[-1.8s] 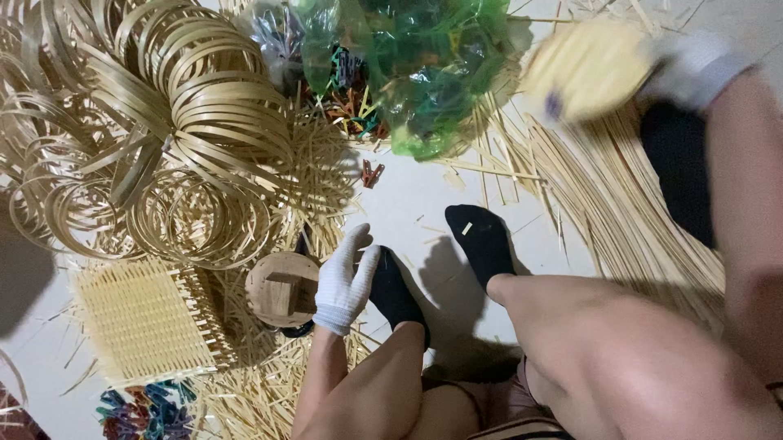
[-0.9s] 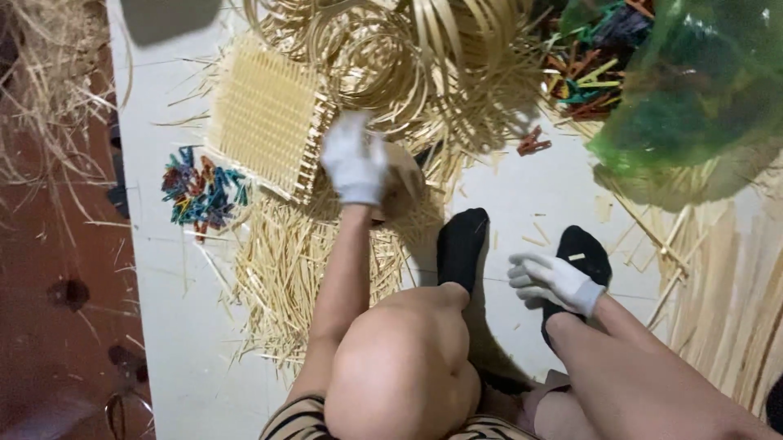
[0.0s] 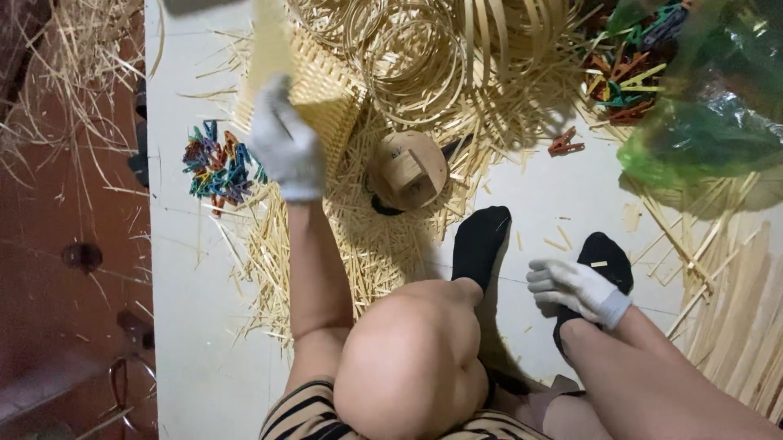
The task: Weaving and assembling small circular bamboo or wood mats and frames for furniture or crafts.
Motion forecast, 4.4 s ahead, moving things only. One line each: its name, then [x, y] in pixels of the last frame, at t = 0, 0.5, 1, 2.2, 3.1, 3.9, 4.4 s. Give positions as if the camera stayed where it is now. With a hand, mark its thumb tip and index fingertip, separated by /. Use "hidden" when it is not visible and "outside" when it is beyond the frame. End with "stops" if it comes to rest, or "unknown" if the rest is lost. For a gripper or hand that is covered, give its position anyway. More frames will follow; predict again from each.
square woven bamboo mat: [269, 61] [577, 236] [537, 227] [517, 224] [520, 226] [541, 227] [533, 226]
round wooden mold with block handle: [407, 171] [407, 171] [459, 184] [532, 229] [536, 229] [534, 241] [526, 239]
left hand: [295, 101]/[299, 79] [509, 284]/[523, 255] [459, 203]/[447, 154] [526, 250]/[528, 203] [531, 248]/[532, 201] [498, 162]/[502, 152] [376, 191]/[364, 187]
right hand: [556, 262]/[535, 265] [623, 238]/[605, 215] [591, 228]/[571, 220] [570, 237]/[576, 232] [576, 233]/[570, 225] [566, 243]/[561, 224] [560, 241]/[557, 228]

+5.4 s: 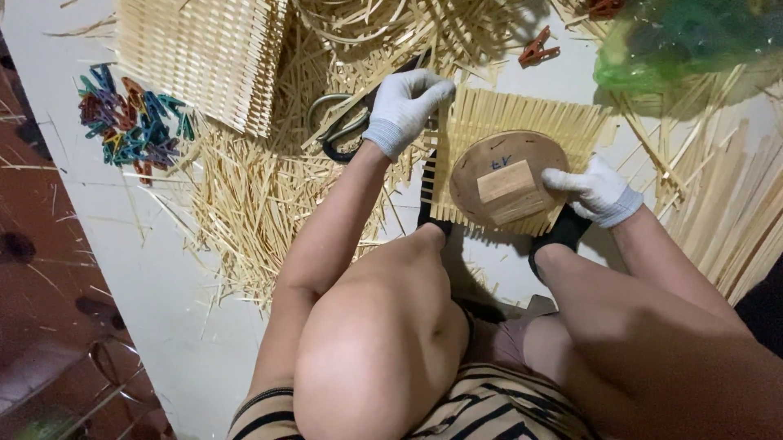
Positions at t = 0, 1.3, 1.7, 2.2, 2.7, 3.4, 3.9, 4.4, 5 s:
square woven bamboo mat: [514, 156] [526, 134] [525, 137] [527, 146] [531, 143] [543, 134] [527, 149] [536, 135] [545, 126]
round wooden mold with block handle: [509, 180] [519, 161] hidden hidden hidden hidden hidden hidden hidden
loose bamboo strips: [443, 128] [408, 114] [297, 149] [340, 112] hidden hidden hidden hidden hidden
left hand: [452, 86]/[452, 95] [373, 66]/[379, 66] [246, 93]/[253, 100] [314, 98]/[317, 108] [232, 183]/[224, 179] [509, 150]/[530, 132] [508, 138]/[530, 77] [497, 122]/[529, 87] [515, 200]/[542, 139]
right hand: [549, 175]/[540, 153] [563, 154]/[556, 137] [560, 153]/[546, 138] [541, 170]/[513, 174] [560, 171]/[521, 165] [537, 167]/[540, 147] [531, 180]/[583, 94] [536, 169]/[585, 98] [521, 198]/[553, 140]

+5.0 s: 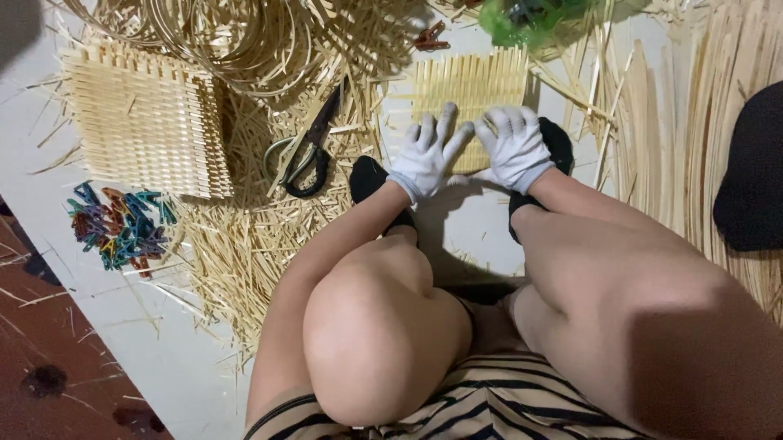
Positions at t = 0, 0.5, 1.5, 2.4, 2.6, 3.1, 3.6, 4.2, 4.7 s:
square woven bamboo mat: [467, 110] [466, 131] [458, 112] [450, 109] stops
thin bamboo ring: hidden hidden hidden hidden hidden hidden [281, 66] [429, 88] [446, 96]
left hand: [468, 183]/[468, 121] [465, 178]/[472, 128] [440, 135]/[455, 103] [422, 115]/[401, 104] [305, 78]/[295, 86] [249, 107]/[233, 95] [252, 88]/[213, 60] [365, 108]/[353, 61] [396, 113]/[386, 80]
right hand: [474, 180]/[478, 119] [455, 114]/[459, 75] [473, 106]/[494, 84] [472, 117]/[445, 106] [474, 117]/[441, 106] [473, 120]/[441, 108] [471, 120]/[442, 110] [493, 59]/[483, 48] [496, 70]/[497, 56]

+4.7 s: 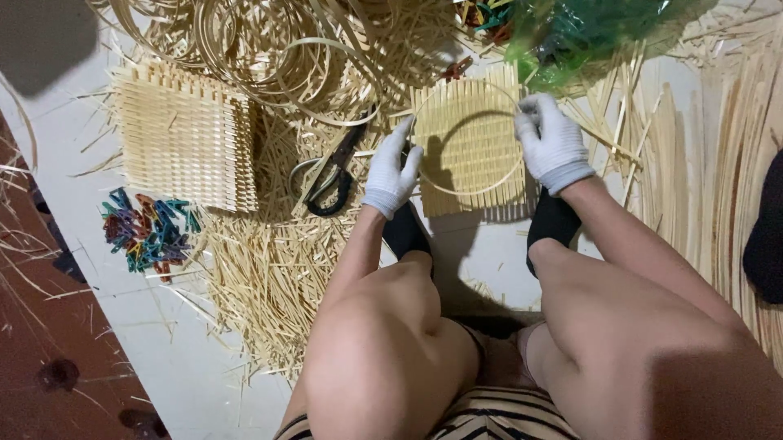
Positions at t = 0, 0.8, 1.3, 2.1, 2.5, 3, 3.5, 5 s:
square woven bamboo mat: [470, 141] [470, 141] [470, 141] [471, 174] [471, 172] [464, 171] [460, 178] [475, 170]
thin bamboo ring: [467, 137] [463, 146] [465, 145] [472, 174] [473, 171] [466, 170] [460, 177] [480, 171]
left hand: [417, 150]/[409, 117] [419, 155]/[413, 135] [420, 152]/[412, 128] [431, 180]/[428, 152] [432, 173]/[431, 144] [442, 136]/[445, 124] [442, 138]/[446, 130] [450, 187]/[445, 187]
right hand: [519, 117]/[521, 102] [506, 129]/[506, 110] [509, 128]/[507, 107] [516, 165]/[513, 146] [514, 157]/[515, 138] [486, 130]/[484, 121] [459, 127]/[466, 133] [491, 111]/[498, 128]

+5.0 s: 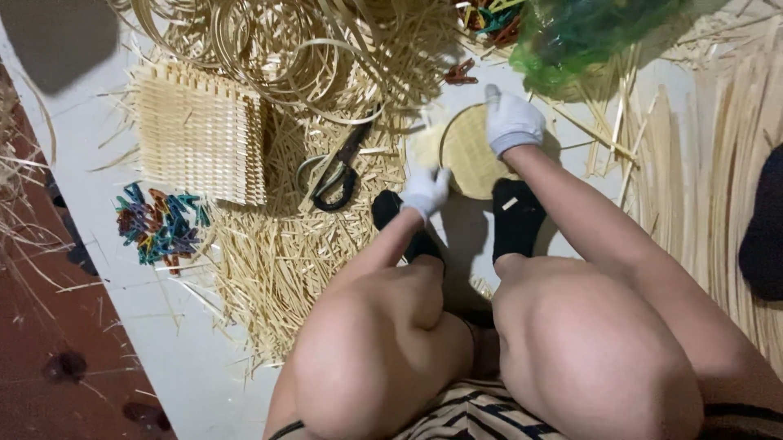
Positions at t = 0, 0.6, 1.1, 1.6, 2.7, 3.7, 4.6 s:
square woven bamboo mat: [475, 149] [478, 161] [469, 168] [468, 173] [492, 126] [486, 134] [498, 140]
thin bamboo ring: [480, 150] [478, 169] [470, 171] [469, 173] [492, 126] [486, 134] hidden
left hand: [450, 168]/[446, 170] [464, 137]/[457, 117] [458, 131]/[456, 124] [456, 129]/[457, 127] [425, 137]/[413, 126] [441, 141]/[440, 122] [433, 186]/[436, 169]
right hand: [489, 87]/[496, 107] [493, 135]/[496, 125] [476, 131]/[475, 115] [467, 117]/[476, 125] [529, 103]/[529, 94] [534, 134]/[534, 108] [482, 162]/[489, 113]

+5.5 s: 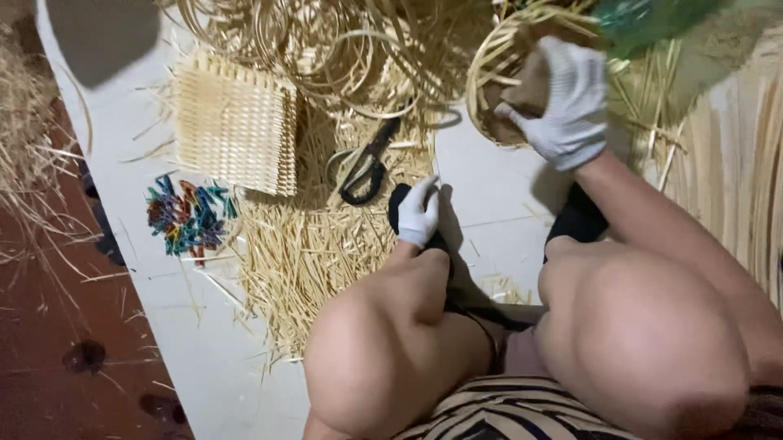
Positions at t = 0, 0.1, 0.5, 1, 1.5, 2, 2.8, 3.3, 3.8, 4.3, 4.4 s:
square woven bamboo mat: [532, 76] [530, 117] [519, 145] [518, 147] [518, 145] [515, 152] [520, 171] [515, 171] [523, 146] [507, 154] [505, 152]
round wooden mold with block handle: [529, 86] [525, 125] [514, 148] [513, 149] [519, 147] [513, 152] [520, 171] [510, 150] [516, 129] [498, 132] [496, 132]
black-handled scissors: [367, 164] [367, 164] [367, 164] [367, 164] [371, 170] [368, 193] [306, 343] [281, 339] [408, 207] [408, 190] [414, 191]
left hand: [436, 200]/[437, 183] [437, 201]/[437, 185] [461, 174]/[463, 159] [477, 147]/[472, 141] [359, 200]/[338, 180] [359, 206]/[338, 191] [318, 344]/[296, 341] [298, 274]/[277, 253] [415, 212]/[395, 211] [431, 201]/[415, 198] [441, 200]/[424, 192]
right hand: [501, 132]/[542, 67] [504, 149]/[535, 105] [513, 172]/[508, 119] [520, 170]/[506, 118] [550, 167]/[534, 130] [564, 169]/[550, 161] [557, 192]/[550, 185] [570, 165]/[546, 157] [536, 159]/[537, 134] [528, 163]/[520, 141] [531, 163]/[516, 144]

